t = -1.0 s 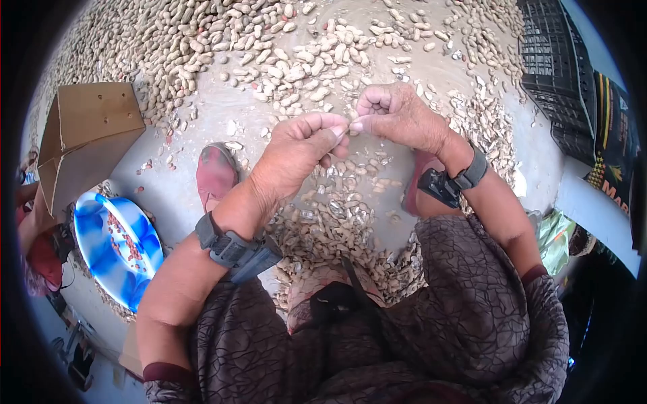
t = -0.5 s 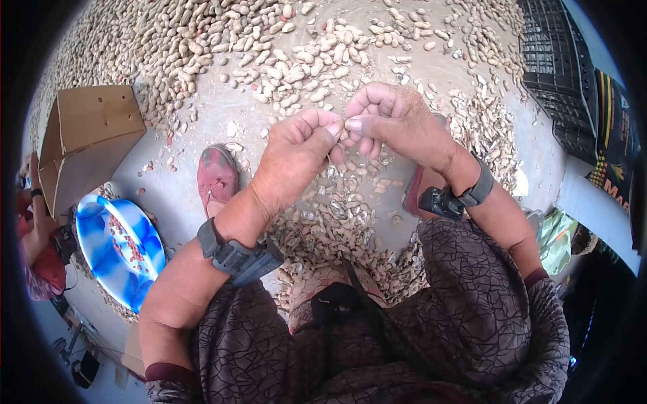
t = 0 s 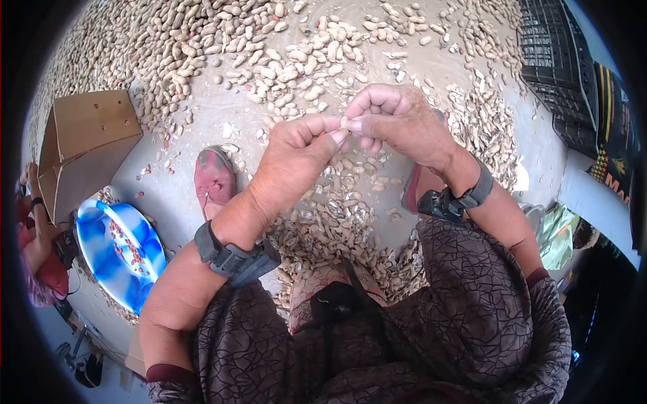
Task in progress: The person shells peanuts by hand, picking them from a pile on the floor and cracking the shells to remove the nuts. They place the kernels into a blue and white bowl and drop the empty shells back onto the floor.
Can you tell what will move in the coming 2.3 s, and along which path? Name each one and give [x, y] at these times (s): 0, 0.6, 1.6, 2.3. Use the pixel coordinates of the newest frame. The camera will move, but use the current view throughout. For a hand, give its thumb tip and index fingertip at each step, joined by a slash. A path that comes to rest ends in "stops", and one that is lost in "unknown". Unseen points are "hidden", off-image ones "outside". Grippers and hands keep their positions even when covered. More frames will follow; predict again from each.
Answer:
left hand: [343, 133]/[352, 129] [351, 140]/[355, 149] [340, 129]/[350, 105] [341, 141]/[361, 123]
right hand: [356, 121]/[352, 122] [362, 130]/[358, 133] [357, 118]/[349, 129] [360, 139]/[340, 137]

